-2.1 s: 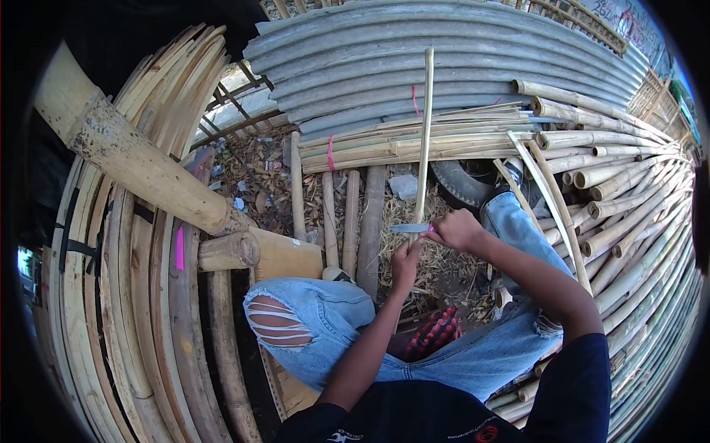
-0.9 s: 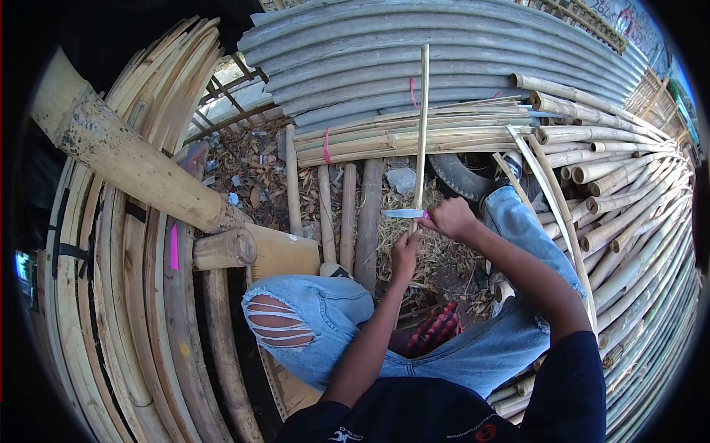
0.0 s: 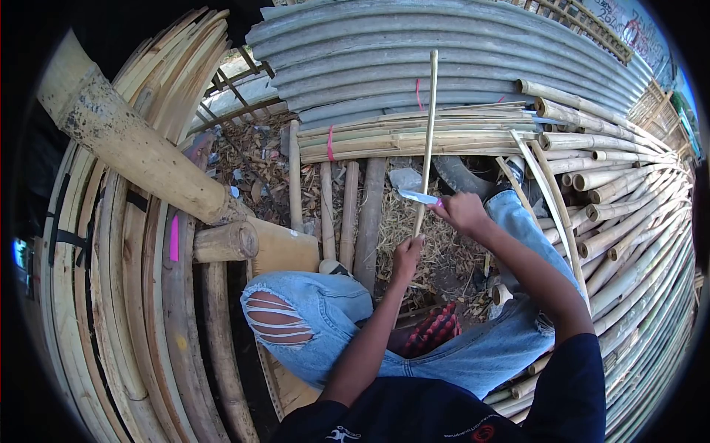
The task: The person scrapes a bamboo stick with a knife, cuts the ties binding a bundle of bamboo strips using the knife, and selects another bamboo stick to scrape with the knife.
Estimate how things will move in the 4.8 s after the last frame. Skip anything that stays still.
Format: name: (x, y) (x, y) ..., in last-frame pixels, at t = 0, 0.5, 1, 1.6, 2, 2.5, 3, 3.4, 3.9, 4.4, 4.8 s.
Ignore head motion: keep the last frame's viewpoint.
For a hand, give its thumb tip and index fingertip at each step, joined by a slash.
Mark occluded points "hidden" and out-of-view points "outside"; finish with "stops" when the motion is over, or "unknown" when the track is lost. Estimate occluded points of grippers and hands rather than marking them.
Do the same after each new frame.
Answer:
thin bamboo stick: (426, 172) (432, 170) (427, 164) (414, 167) (420, 168) (428, 184) (431, 194) (432, 191) (434, 198) (442, 191) (449, 196)
knife with pink handle: (430, 200) (421, 233) (420, 214) (416, 233) (426, 202) (426, 225) (440, 183) (433, 210) (456, 161) (447, 198) (463, 148)
left hand: (421, 237)/(421, 250) (424, 239)/(423, 251) (421, 235)/(418, 240) (413, 234)/(410, 239) (417, 237)/(415, 245) (422, 240)/(418, 254) (424, 245)/(419, 260) (425, 245)/(421, 260) (425, 248)/(421, 264) (430, 249)/(425, 264) (434, 252)/(429, 267)
right hand: (431, 208)/(451, 213) (421, 241)/(441, 239) (420, 222)/(441, 223) (417, 240)/(439, 235) (425, 209)/(445, 214) (430, 229)/(452, 225) (439, 192)/(458, 198) (438, 205)/(458, 207) (452, 173)/(470, 183) (449, 205)/(470, 205) (463, 160)/(474, 168)

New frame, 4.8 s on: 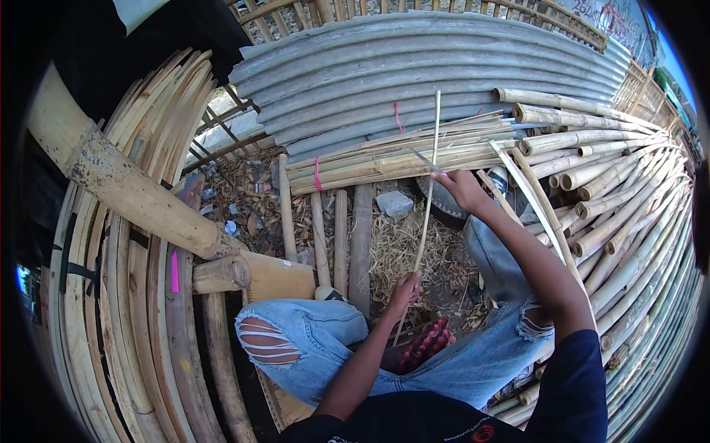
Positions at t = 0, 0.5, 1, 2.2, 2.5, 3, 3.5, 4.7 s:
thin bamboo stick: (427, 216) (410, 218) (407, 223) (415, 242) stops
knife with pink handle: (435, 168) (417, 194) (411, 237) (433, 170) (421, 216) (445, 158) (428, 181) (449, 149)
left hand: (417, 271)/(415, 286) (407, 242)/(415, 252) (403, 250)/(409, 264) (410, 272)/(411, 285) (410, 272)/(411, 284) (412, 276)/(413, 288) (413, 275)/(414, 286) (416, 272)/(416, 282)
right hand: (435, 180)/(448, 186) (407, 209)/(411, 209) (416, 244)/(436, 236) (432, 175)/(453, 183) (424, 218)/(446, 214) (444, 167)/(465, 170) (431, 186)/(452, 186) (431, 169)/(448, 167)

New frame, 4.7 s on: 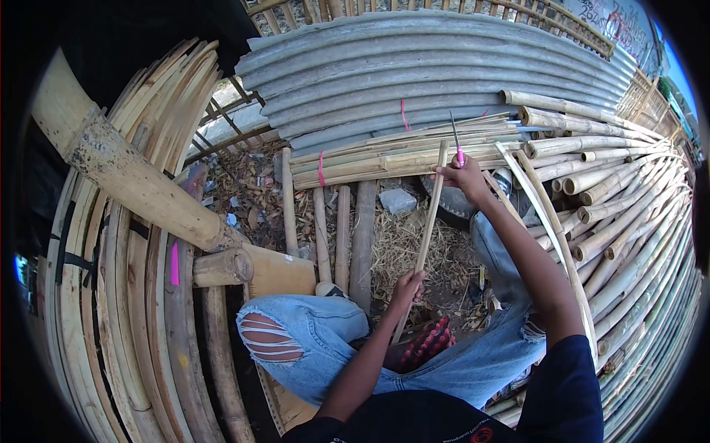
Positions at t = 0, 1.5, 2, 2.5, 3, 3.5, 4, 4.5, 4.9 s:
thin bamboo stick: (425, 241) (409, 225) (409, 225) (414, 228) (418, 232) (411, 241) stops
knife with pink handle: (458, 148) (428, 158) (434, 143) (441, 146) (431, 169) (433, 166) (424, 194) (421, 199) (428, 172)
left hand: (420, 270)/(420, 280) (403, 208)/(405, 235) (404, 208)/(405, 235) (411, 204)/(409, 232) (414, 210)/(413, 239) (408, 216)/(409, 243) (412, 215)/(414, 243) (409, 218)/(412, 245) (407, 219)/(411, 246)
right hand: (440, 168)/(457, 166) (428, 168)/(449, 172) (434, 149)/(453, 160) (446, 148)/(460, 170) (430, 177)/(451, 182) (431, 173)/(452, 182) (427, 201)/(445, 199) (421, 206)/(443, 202) (428, 179)/(452, 186)

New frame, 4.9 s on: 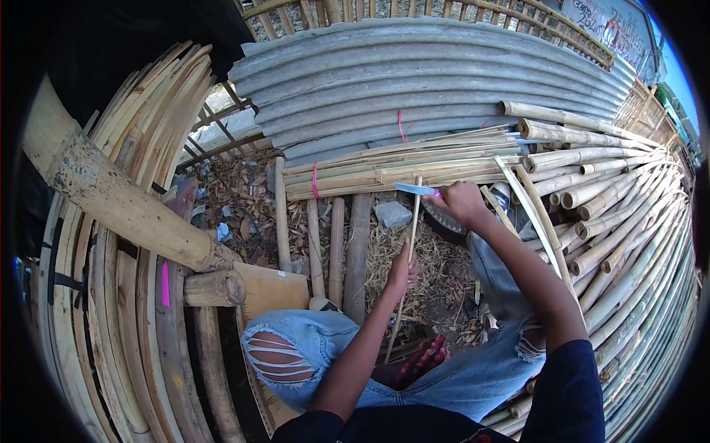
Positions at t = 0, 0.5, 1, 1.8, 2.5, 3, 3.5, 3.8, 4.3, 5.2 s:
knife with pink handle: (427, 192) (419, 217) (436, 203) (427, 193) (420, 208) (453, 184) (444, 193) (437, 200) (407, 257) (418, 261)
left hand: (404, 239)/(408, 267) (406, 238)/(408, 266) (404, 239)/(407, 267) (405, 242)/(408, 269) (408, 242)/(411, 269) (408, 243)/(414, 268) (403, 247)/(413, 246) (415, 248)/(422, 246) (414, 273)/(413, 281) (399, 273)/(402, 296)
right hand: (427, 199)/(451, 206) (422, 222)/(445, 220) (435, 209)/(458, 213) (428, 202)/(451, 205) (421, 217)/(446, 217) (453, 192)/(471, 205) (439, 208)/(455, 211) (418, 223)/(434, 217) (416, 261)/(430, 254) (424, 269)/(443, 260)

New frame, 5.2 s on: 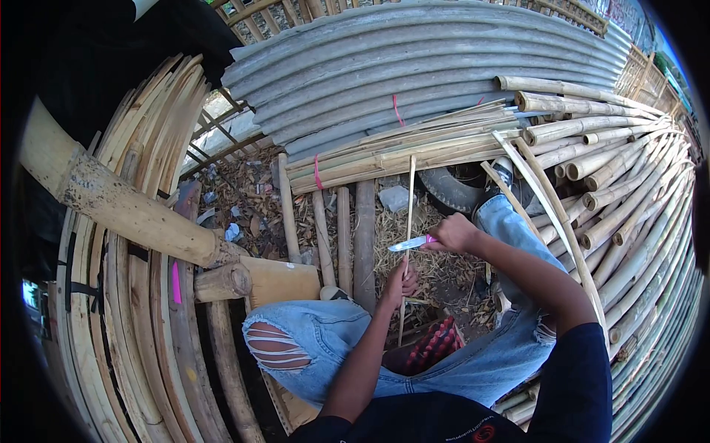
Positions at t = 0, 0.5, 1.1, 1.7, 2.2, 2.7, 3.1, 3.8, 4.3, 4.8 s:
thin bamboo stick: (407, 253) (413, 254) (413, 260) (415, 241) (417, 241) (428, 213) (424, 191) (434, 210) (436, 219) (428, 218)
knife with pink handle: (418, 241) (440, 187) (432, 181) (449, 187) (436, 182) (459, 139) (442, 253) (429, 230) (430, 248) (425, 238)
left hand: (401, 255)/(406, 278) (405, 262)/(409, 287) (406, 268)/(409, 291) (408, 245)/(411, 269) (421, 259)/(420, 267) (421, 259)/(423, 272) (415, 251)/(418, 270) (414, 260)/(422, 277) (417, 268)/(421, 277) (414, 270)/(419, 276)
right hand: (425, 249)/(444, 239) (441, 197)/(452, 206) (432, 194)/(450, 200) (440, 199)/(453, 214) (421, 209)/(435, 206) (448, 146)/(457, 161) (442, 266)/(448, 283) (428, 238)/(453, 245) (435, 244)/(460, 245) (426, 246)/(448, 249)

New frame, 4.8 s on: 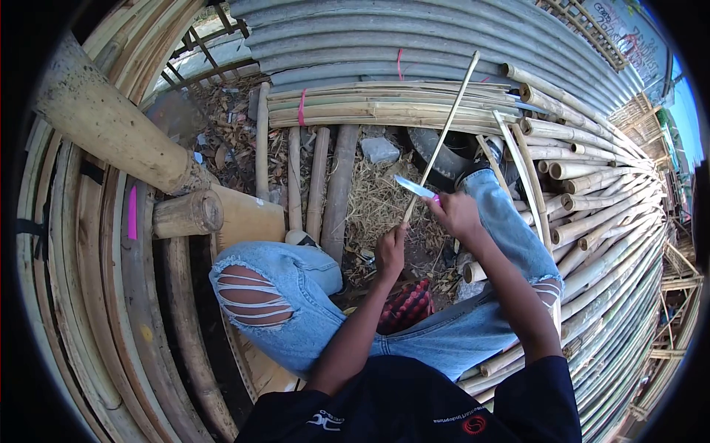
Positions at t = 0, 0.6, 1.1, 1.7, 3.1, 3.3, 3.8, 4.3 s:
knife with pink handle: (425, 193) (439, 186) (424, 206) (434, 196) (460, 151) (428, 194) (444, 160) (437, 195)
left hand: (404, 224)/(405, 231) (402, 228)/(404, 235) (404, 231)/(403, 240) (401, 231)/(403, 244) (404, 236)/(403, 246) stops
right hand: (426, 201)/(444, 209) (440, 194)/(461, 199) (430, 209)/(451, 209) (439, 203)/(461, 204) (460, 159)/(472, 175) (433, 202)/(452, 204) (444, 169)/(461, 185) (445, 199)/(466, 202)

